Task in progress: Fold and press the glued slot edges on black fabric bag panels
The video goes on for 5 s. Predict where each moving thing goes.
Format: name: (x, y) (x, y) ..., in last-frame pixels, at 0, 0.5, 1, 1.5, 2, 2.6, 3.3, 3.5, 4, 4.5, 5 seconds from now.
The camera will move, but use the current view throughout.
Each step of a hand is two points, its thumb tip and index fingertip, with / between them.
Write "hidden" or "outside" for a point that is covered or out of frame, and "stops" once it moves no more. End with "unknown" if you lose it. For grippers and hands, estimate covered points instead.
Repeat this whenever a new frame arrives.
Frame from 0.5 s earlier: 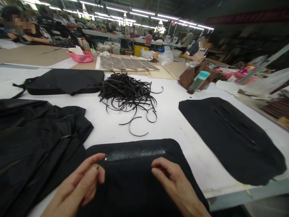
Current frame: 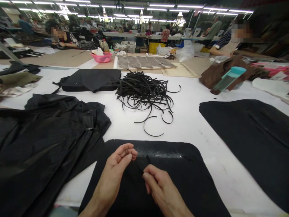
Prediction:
thin black strip: (140, 169) (143, 170) (153, 153) (153, 152) (152, 151) (153, 151) (154, 154) (154, 153) (160, 151) stops
left hand: (133, 155)/(134, 149) (127, 161)/(125, 169) (123, 149)/(121, 153) (121, 149)/(120, 154) (120, 150)/(119, 154) (120, 150)/(124, 148) (117, 165)/(133, 153) (117, 164)/(133, 153) (127, 159)/(140, 149) (128, 157)/(142, 147) (129, 157)/(142, 147)
right hand: (144, 173)/(146, 187) (160, 171)/(166, 181) (180, 152)/(184, 160) (182, 152)/(186, 160) (180, 151)/(184, 159) (181, 150)/(184, 157) (180, 152)/(183, 159) (181, 152)/(184, 159) (187, 152)/(190, 158) (190, 152)/(194, 156) (186, 155)/(179, 151)

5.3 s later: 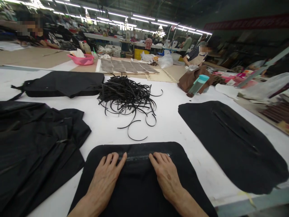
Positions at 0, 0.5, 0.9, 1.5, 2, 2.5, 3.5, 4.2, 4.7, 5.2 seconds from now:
left hand: (109, 168)/(125, 154) (100, 169)/(119, 150) (93, 169)/(110, 152) (118, 166)/(129, 156) (115, 167)/(126, 158) (126, 172)/(133, 166) (126, 181)/(130, 175) stops
right hand: (157, 163)/(149, 156) (156, 161)/(149, 157) (164, 160)/(157, 157) (150, 162)/(143, 154) (178, 161)/(170, 156) (149, 164)/(143, 164) (140, 162)/(135, 161) (137, 161)/(134, 164) (134, 160)/(131, 162) (136, 162)/(133, 163)

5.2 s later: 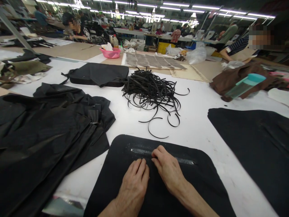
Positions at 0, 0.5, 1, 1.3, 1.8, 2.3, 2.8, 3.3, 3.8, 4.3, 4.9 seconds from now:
black fabric panel with slot: (160, 181) (160, 181) (160, 181) (160, 181) (160, 181) (160, 181) (160, 181) (160, 181) (158, 185) (158, 190) (159, 183)
left hand: (145, 174)/(148, 167) (144, 174)/(148, 167) (143, 175)/(149, 167) (136, 171)/(144, 162) (130, 169)/(141, 157) (125, 166)/(137, 158) (112, 163)/(121, 153) (161, 206)/(167, 188) (161, 205)/(169, 182) (165, 178)/(173, 173) (173, 173)/(179, 176)
right hand: (156, 158)/(153, 159) (156, 159)/(152, 159) (155, 159)/(151, 161) (156, 161)/(151, 162) (175, 177)/(165, 162) (188, 177)/(179, 165) (199, 182)/(191, 176) (165, 152)/(164, 148) (170, 147)/(171, 152) (177, 148)/(178, 154) (191, 156)/(184, 147)

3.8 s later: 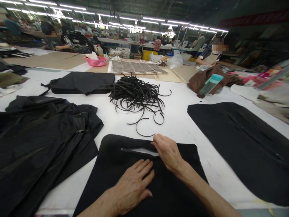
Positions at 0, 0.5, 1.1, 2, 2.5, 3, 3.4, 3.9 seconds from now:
black fabric panel with slot: (146, 178) (146, 181) (148, 177) (149, 182) (145, 183) (146, 186) stops
left hand: (150, 196)/(156, 173) (151, 170)/(158, 164) (159, 164)/(164, 166) (164, 167)/(162, 171) (154, 164)/(153, 167) (123, 159)/(130, 158) (126, 159)/(131, 162) (126, 163)/(129, 166)
right hand: (155, 142)/(155, 146) (157, 140)/(158, 145) (172, 146)/(166, 140) (184, 144)/(179, 141) (175, 163)/(172, 168) (171, 165)/(167, 167) (148, 163)/(144, 165) (149, 166)/(146, 167)

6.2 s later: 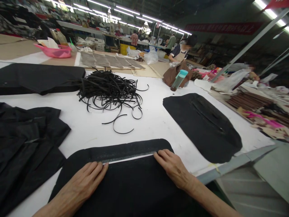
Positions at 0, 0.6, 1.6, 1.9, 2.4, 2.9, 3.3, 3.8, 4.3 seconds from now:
black fabric panel with slot: (124, 182) (120, 185) (133, 182) (132, 183) (131, 182) (120, 186) (121, 182) (121, 180) (122, 179)
left hand: (87, 178)/(106, 170) (82, 180)/(94, 171) (123, 180)/(131, 164) (122, 187)/(129, 165) (103, 182)/(109, 178) (81, 173)/(91, 171) (83, 165)/(96, 162) (86, 163)/(96, 162) (94, 161)/(98, 162)
right hand: (162, 161)/(154, 156) (166, 162)/(155, 157) (143, 164)/(136, 161) (150, 166)/(141, 158) (143, 164)/(138, 167) (106, 161)/(102, 164) (107, 159)/(104, 163) (109, 159)/(105, 163) (108, 156)/(105, 160)

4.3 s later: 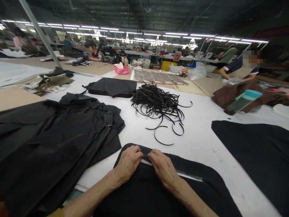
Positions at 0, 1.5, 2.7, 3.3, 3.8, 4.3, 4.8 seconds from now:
left hand: (141, 157)/(143, 160) (141, 154)/(141, 159) (141, 153)/(143, 157) (139, 152)/(141, 156) (144, 160)/(148, 161) (146, 169)/(157, 160) (143, 165)/(154, 157)
right hand: (152, 158)/(149, 161) (178, 164)/(177, 169) (178, 162)/(178, 168) (179, 162)/(179, 167) (180, 163)/(178, 166) stops

